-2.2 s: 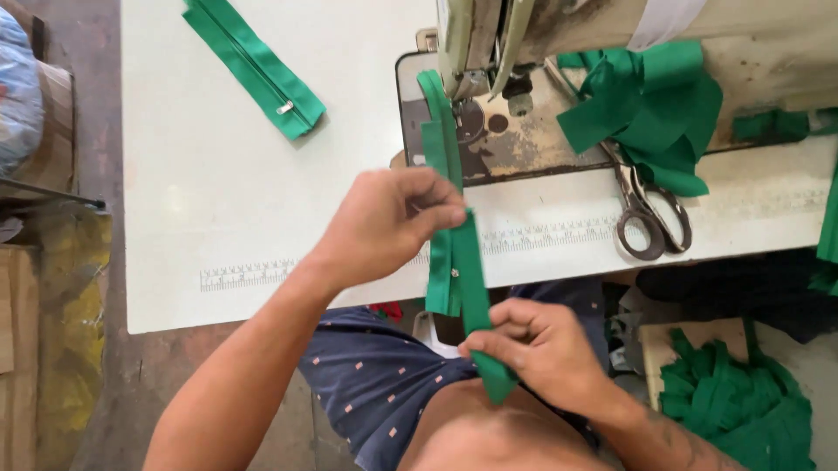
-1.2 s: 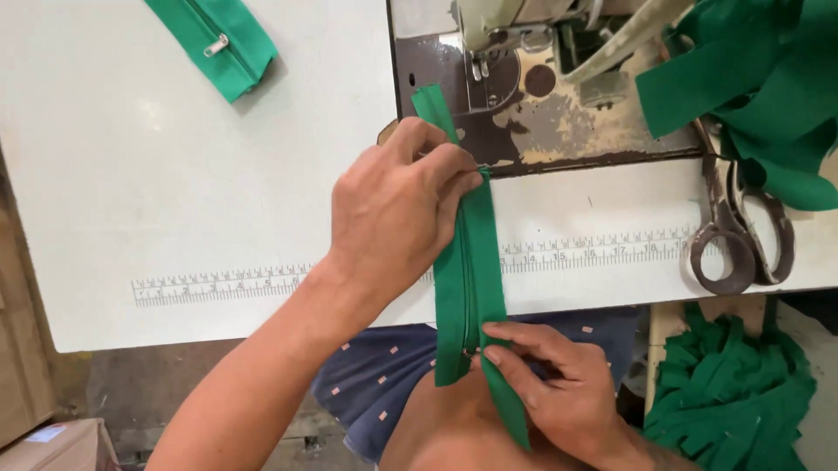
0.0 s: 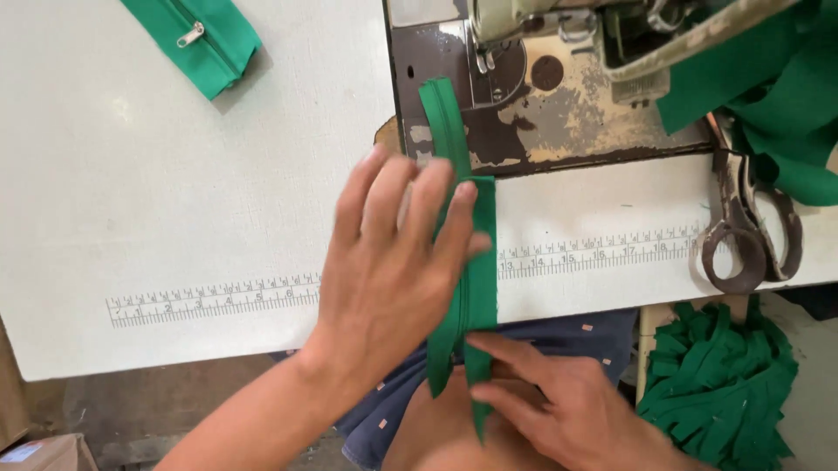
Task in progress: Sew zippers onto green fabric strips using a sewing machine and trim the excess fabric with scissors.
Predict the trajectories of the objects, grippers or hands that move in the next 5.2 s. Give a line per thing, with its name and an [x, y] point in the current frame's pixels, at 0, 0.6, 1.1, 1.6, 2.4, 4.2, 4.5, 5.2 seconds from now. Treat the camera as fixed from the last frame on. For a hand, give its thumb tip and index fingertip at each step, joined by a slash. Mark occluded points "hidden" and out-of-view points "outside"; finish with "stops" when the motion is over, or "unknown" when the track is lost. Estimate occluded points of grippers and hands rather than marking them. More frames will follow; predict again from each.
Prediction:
green zipper with silver pull: [458, 255] [458, 236] [462, 232] [468, 226] [487, 165] [481, 196] [480, 190] [487, 174]
green fabric strip: [482, 294] [488, 258] [488, 253] [492, 249] [518, 218] [532, 209] [530, 205] [519, 219]
left hand: [488, 218]/[463, 192] [481, 274]/[463, 197] [481, 272]/[461, 201] [484, 260]/[469, 192] [497, 185]/[481, 111] [486, 186]/[492, 138] stops
right hand: [488, 391]/[479, 343] [479, 287]/[474, 204] [478, 283]/[473, 202] [479, 274]/[477, 187] [508, 210]/[500, 112] [576, 72]/[517, 36] [552, 85]/[558, 25] [505, 186]/[499, 99]

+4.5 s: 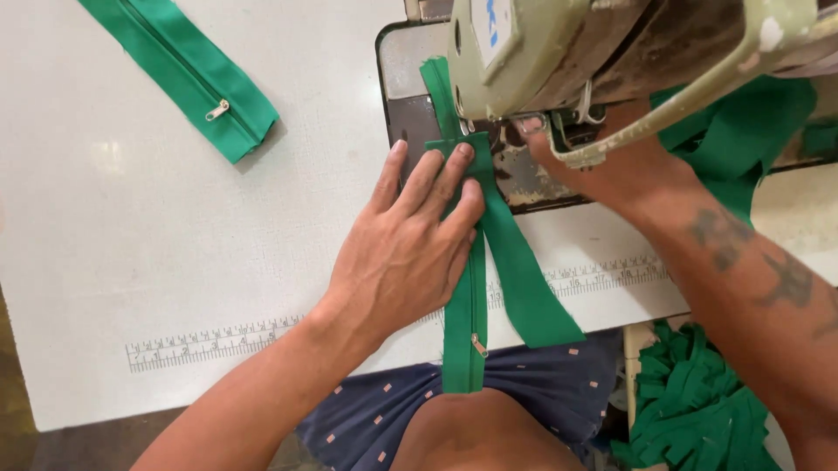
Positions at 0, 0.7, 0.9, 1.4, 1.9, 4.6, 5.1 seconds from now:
green zipper with silver pull: [465, 238] [462, 238] [462, 236] [462, 225] [464, 223] [464, 230] [471, 220]
green fabric strip: [508, 243] [498, 258] [499, 256] [500, 250] [499, 248] [504, 256] [510, 221]
left hand: [471, 228]/[470, 193] [472, 225]/[469, 190] [472, 224]/[470, 191] [471, 213]/[468, 178] [471, 210]/[468, 176] [476, 236]/[477, 189] [489, 261]/[477, 187]
right hand: [520, 141]/[521, 94] [486, 226]/[476, 155] [487, 226]/[477, 154] [484, 211]/[475, 149] [488, 207]/[473, 146] unknown

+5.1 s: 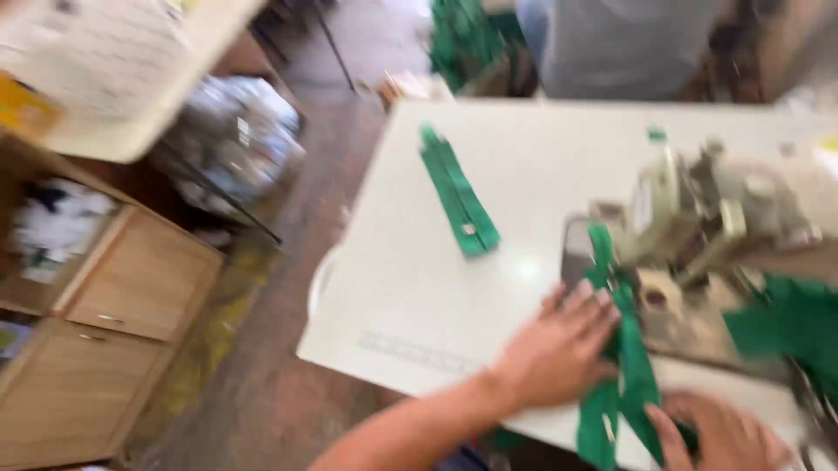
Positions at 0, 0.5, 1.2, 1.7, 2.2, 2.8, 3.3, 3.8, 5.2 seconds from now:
green zipper with silver pull: [602, 347] [606, 349] [596, 337] [596, 331] [598, 330] [597, 327] [599, 291] [611, 286] [607, 281]
green fabric strip: [635, 364] [635, 371] [617, 375] [614, 366] [619, 362] [618, 373] [616, 329] [639, 320] [631, 315]
large metal scissors: [805, 399] [805, 399] [805, 399] [805, 399] [805, 399] [805, 399] [805, 399] [822, 410] [711, 364]
left hand: [613, 370]/[614, 313] [608, 415]/[616, 378] [608, 384]/[607, 354] [612, 382]/[612, 347] [617, 387]/[613, 354] [598, 389]/[611, 355] [597, 350]/[607, 317] [653, 215]/[652, 190] [622, 195]/[644, 203]

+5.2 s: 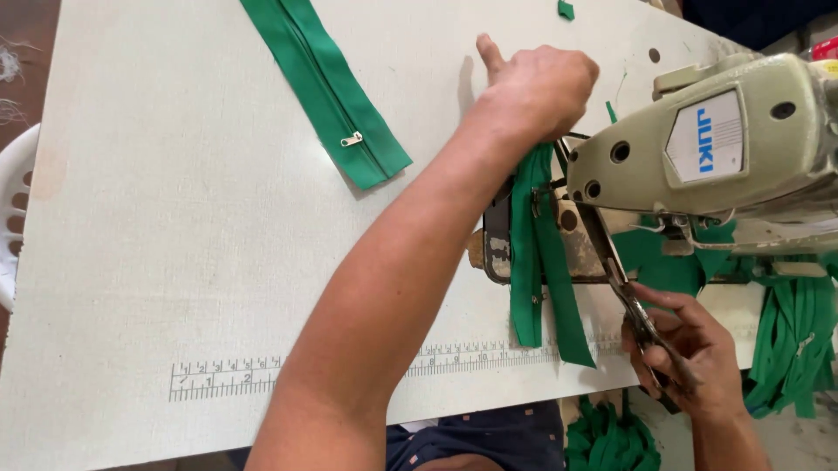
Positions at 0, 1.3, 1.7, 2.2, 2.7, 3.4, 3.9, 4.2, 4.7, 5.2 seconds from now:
green zipper with silver pull: [526, 209] [522, 209] [522, 209] [521, 208] [522, 206] [541, 231] [547, 234] [561, 239] [549, 237] [553, 237]
green fabric strip: [554, 249] [552, 249] [552, 246] [550, 247] [552, 246] [565, 249] [605, 257] [606, 267] [600, 262] [591, 265]
large metal scissors: [623, 290] [632, 272] [628, 265] [642, 280] [635, 266] [649, 265] [664, 268] stops
left hand: [556, 96]/[574, 110] [538, 105]/[559, 106] [545, 96]/[575, 101] [542, 80]/[574, 72] [569, 71]/[581, 80] [514, 278]/[515, 268] [540, 297]/[550, 303] [575, 331]/[547, 320] [536, 308]/[548, 303] [554, 325]/[548, 303]
right hand: [648, 349]/[641, 288] [619, 351]/[649, 283] [628, 334]/[645, 275] [632, 335]/[661, 278] [642, 320]/[650, 260] [635, 326]/[652, 280] [624, 302]/[648, 336] [606, 325]/[616, 326] [599, 329]/[604, 331] [572, 338]/[576, 340]

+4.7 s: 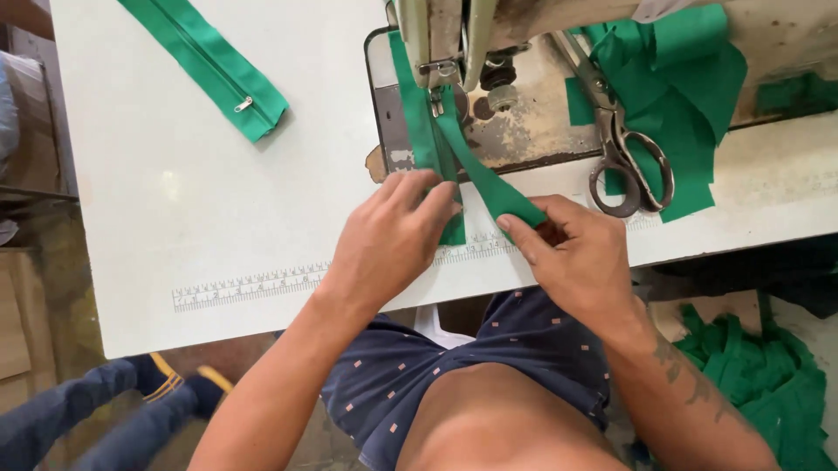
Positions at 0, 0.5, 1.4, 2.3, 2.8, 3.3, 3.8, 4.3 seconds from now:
green zipper with silver pull: [428, 131] [430, 129] [427, 126] [428, 131] [428, 133] [428, 129] [426, 130] [420, 113]
green fabric strip: [458, 141] [457, 147] [461, 145] [453, 151] [453, 151] [449, 141] [445, 138] [436, 121]
left hand: [442, 206]/[452, 198] [462, 219]/[452, 198] [442, 204]/[451, 199] [450, 222]/[454, 205] [448, 225]/[455, 213] [445, 228]/[457, 207] [438, 230]/[446, 212] [426, 214]/[441, 187]
right hand: [509, 213]/[517, 213] [483, 228]/[494, 229] [495, 233]/[502, 241] [464, 248]/[493, 261] [464, 247]/[492, 259] [465, 229]/[449, 177] [463, 235]/[447, 193] [460, 212]/[442, 173]

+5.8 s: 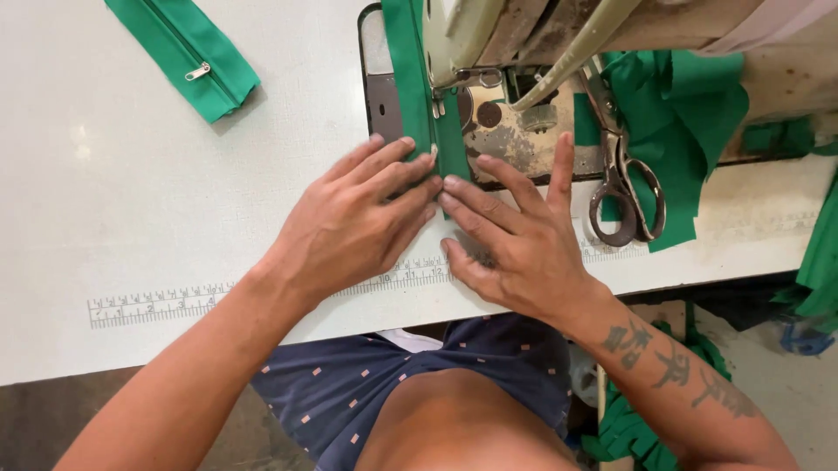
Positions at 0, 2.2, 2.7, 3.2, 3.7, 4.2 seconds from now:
green zipper with silver pull: [419, 92] [415, 20] outside [264, 247] [276, 291] [287, 277]
green fabric strip: [449, 124] [436, 17] outside [297, 221] [277, 253] [293, 236]
large metal scissors: [613, 154] [613, 154] [613, 154] [613, 154] [615, 167] [590, 252]
left hand: [432, 208]/[439, 184] [438, 5]/outside outside [285, 222]/[245, 159] [349, 254]/[348, 232] [333, 229]/[357, 219]

